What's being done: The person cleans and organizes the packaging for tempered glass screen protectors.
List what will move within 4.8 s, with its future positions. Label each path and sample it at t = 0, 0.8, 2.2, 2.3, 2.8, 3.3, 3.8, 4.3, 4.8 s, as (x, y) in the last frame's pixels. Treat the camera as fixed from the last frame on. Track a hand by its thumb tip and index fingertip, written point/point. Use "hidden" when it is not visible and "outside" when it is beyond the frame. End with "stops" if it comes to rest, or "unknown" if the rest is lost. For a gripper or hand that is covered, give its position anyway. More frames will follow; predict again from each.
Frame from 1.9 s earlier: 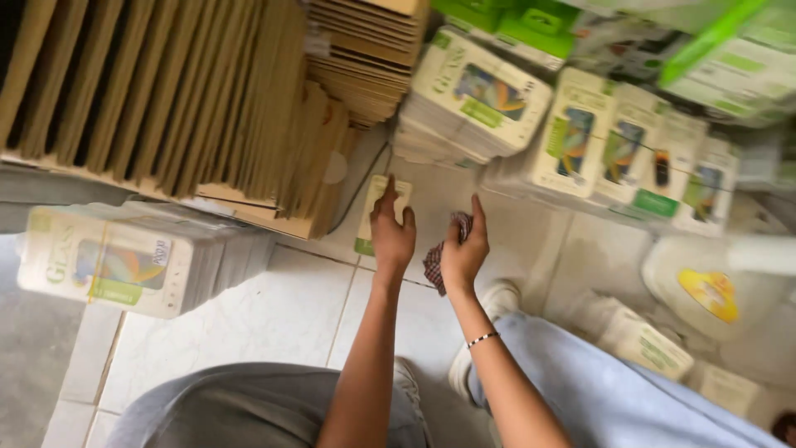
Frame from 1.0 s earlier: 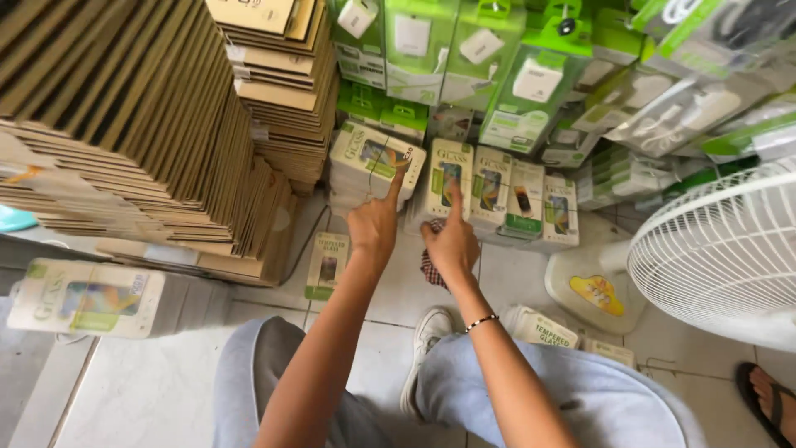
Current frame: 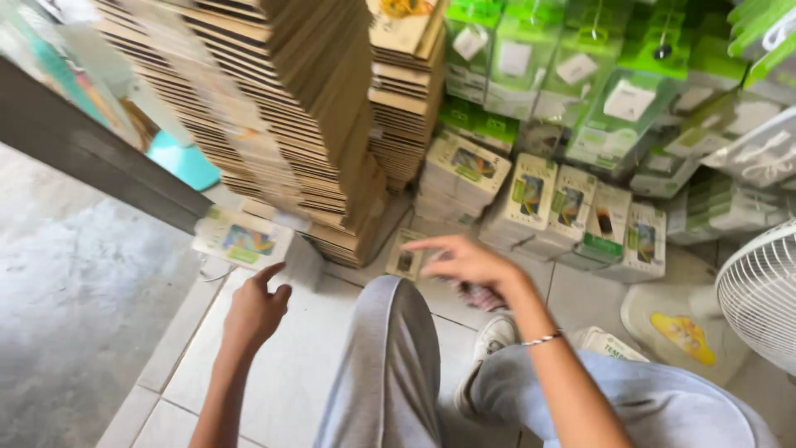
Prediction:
red checkered cloth: (480, 294) (715, 412) outside outside outside (737, 411) (618, 379) (632, 377) (607, 376)
white and green tempered glass package: (612, 350) (612, 350) (625, 372) (632, 376) (663, 371) (623, 389) (530, 388) (558, 377) (548, 325)
left hand: (291, 281)/(282, 251) (714, 388)/(719, 352) (622, 378)/(592, 343) (627, 377)/(603, 345) (666, 371)/(674, 350) (622, 369)/(668, 371) (530, 376)/(573, 366) (540, 359)/(604, 364) (528, 335)/(596, 326)
right hand: (429, 271)/(410, 243) (733, 364)/(729, 341) (650, 419)/(657, 412) (654, 422)/(661, 414) (698, 438)/(708, 423) (735, 430)/outside (620, 393)/(647, 347) (630, 404)/(663, 347) (577, 367)/(639, 324)

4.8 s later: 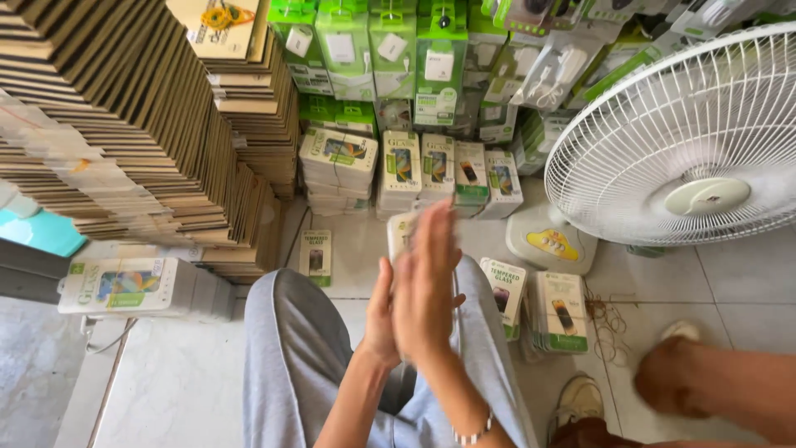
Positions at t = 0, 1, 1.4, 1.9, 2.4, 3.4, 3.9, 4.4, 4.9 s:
red checkered cloth: (421, 261) (394, 274) (391, 303) (370, 318) (409, 319) (343, 323) (353, 327) (362, 330) (371, 411)
white and green tempered glass package: (402, 255) (392, 255) (383, 260) (369, 273) (343, 279) (371, 269) (339, 262) (359, 284) (360, 267)
left hand: (377, 261)/(427, 239) (354, 245)/(409, 223) (349, 244)/(402, 230) (334, 262)/(372, 241) (308, 259)/(361, 239) (349, 274)/(377, 254) (295, 260)/(356, 247) (349, 276)/(368, 255) (352, 271)/(339, 247)
right hand: (402, 262)/(428, 216) (380, 319)/(384, 270) (389, 340)/(378, 301) (386, 352)/(364, 320) (416, 313)/(398, 276) (351, 329)/(341, 290) (332, 329)/(310, 297) (363, 355)/(340, 329) (371, 358)/(336, 341)

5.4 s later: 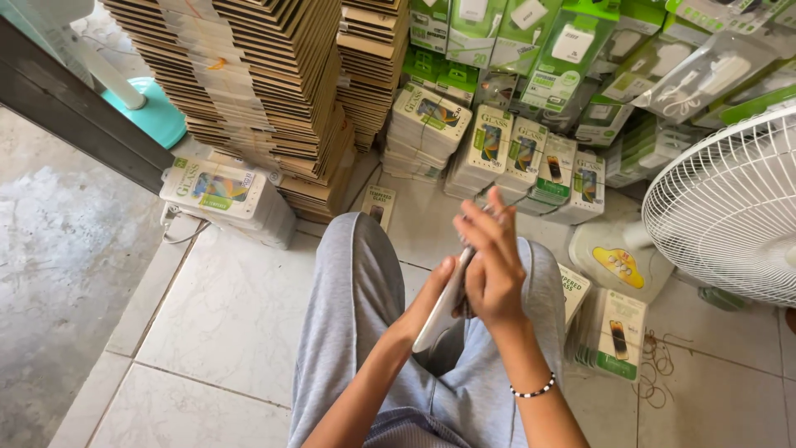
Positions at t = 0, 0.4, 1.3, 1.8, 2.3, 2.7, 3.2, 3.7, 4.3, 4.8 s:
red checkered cloth: (470, 255) (490, 280) (502, 325) (487, 318) (515, 310) (546, 296) (484, 353) (448, 242) (479, 234) (476, 300)
white and green tempered glass package: (445, 302) (470, 262) (465, 262) (477, 271) (481, 281) (474, 285) (440, 270) (470, 256) (456, 261) (444, 259)
left hand: (449, 265)/(477, 260) (460, 280)/(483, 221) (466, 303)/(481, 240) (472, 318)/(489, 251) (476, 331)/(497, 263) (463, 325)/(480, 251) (420, 259)/(456, 210) (426, 224)/(494, 215) (431, 226)/(470, 207) (406, 222)/(440, 194)
right hand: (477, 248)/(453, 224) (520, 259)/(513, 234) (517, 288)/(510, 280) (510, 269)/(508, 261) (531, 250)/(525, 244) (528, 250)/(519, 245) (477, 340)/(464, 335) (450, 272)/(458, 215) (458, 265)/(479, 219) (471, 279)/(487, 247)

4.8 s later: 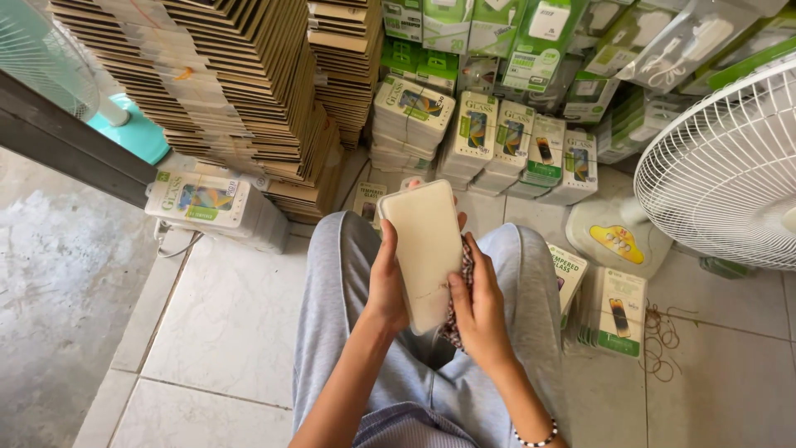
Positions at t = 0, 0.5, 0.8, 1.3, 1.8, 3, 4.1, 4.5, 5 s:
red checkered cloth: (461, 292) (447, 326) (399, 273) (424, 224) (406, 214) (395, 222) (456, 177) (602, 261) (583, 320)
white and green tempered glass package: (425, 254) (415, 269) (435, 290) (396, 259) (385, 194) (369, 209) (373, 214) stops
left hand: (381, 220)/(416, 188) (388, 226)/(416, 202) (394, 245)/(441, 225) (357, 235)/(387, 186) (363, 164)/(358, 156) (356, 200)/(351, 183) (455, 187)/(449, 166) (598, 245)/(595, 228) (550, 291)/(545, 276)
right hand: (455, 272)/(469, 238) (447, 324)/(438, 281) (404, 300)/(394, 257) (418, 232)/(442, 195) (393, 182)/(401, 187) (398, 202)/(400, 200) (466, 160)/(465, 153) (627, 246)/(619, 234) (590, 312)/(588, 311)

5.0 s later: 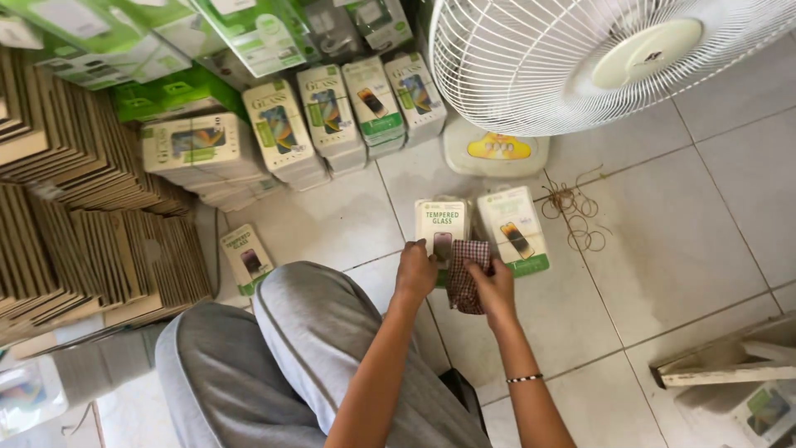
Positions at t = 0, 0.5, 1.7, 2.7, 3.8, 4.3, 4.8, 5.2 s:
red checkered cloth: (468, 274) (472, 278) (210, 374) (219, 365) (165, 423) (153, 362) (205, 331) (231, 367)
white and green tempered glass package: (442, 240) (450, 240) (309, 340) (301, 341) (293, 279) (283, 307) (263, 319) (248, 317)
left hand: (432, 257)/(422, 242) (451, 241)/(423, 228) (218, 347)/(309, 287) (203, 391)/(301, 287) (202, 349)/(253, 263) (174, 336)/(253, 262) (136, 344)/(242, 268) (104, 348)/(190, 258)
right hand: (470, 264)/(470, 260) (474, 264)/(478, 259) (269, 353)/(191, 344) (280, 352)/(191, 339) (206, 410)/(139, 388) (201, 354)/(95, 337) (241, 347)/(161, 319) (250, 366)/(180, 345)

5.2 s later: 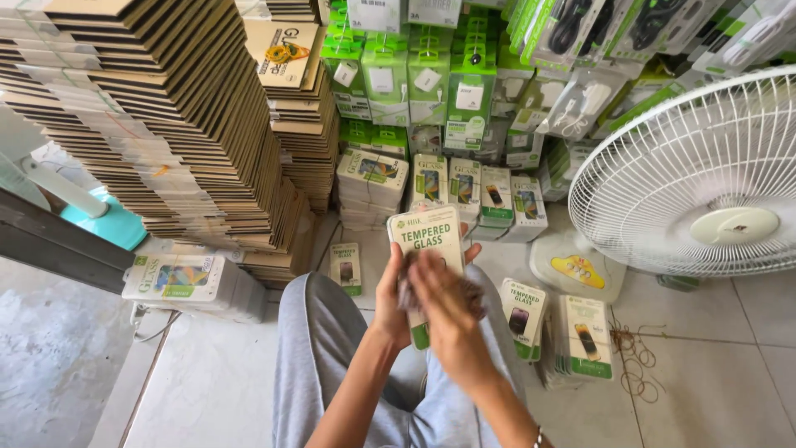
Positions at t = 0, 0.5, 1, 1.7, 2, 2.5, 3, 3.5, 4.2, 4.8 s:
red checkered cloth: (435, 286) (458, 263) (445, 279) (469, 311) (460, 309) (481, 322) (460, 291) (461, 217) (487, 250) (431, 327)
white and green tempered glass package: (429, 274) (439, 270) (432, 262) (401, 250) (405, 253) (412, 267) (435, 248) (451, 289) (446, 288) (422, 253)
left hand: (388, 240)/(438, 218) (400, 235)/(449, 214) (382, 224)/(438, 202) (346, 222)/(405, 199) (355, 228)/(410, 215) (367, 224)/(422, 223) (382, 233)/(443, 219) (444, 257)/(461, 255) (440, 259)/(462, 268) (413, 248)/(422, 253)
right hand: (436, 295)/(426, 256) (458, 285)/(454, 242) (442, 298)/(437, 258) (461, 318)/(439, 286) (477, 322)/(462, 288) (493, 320)/(479, 289) (437, 311)/(412, 300) (479, 223)/(460, 201) (489, 238)/(480, 209) (457, 338)/(425, 301)

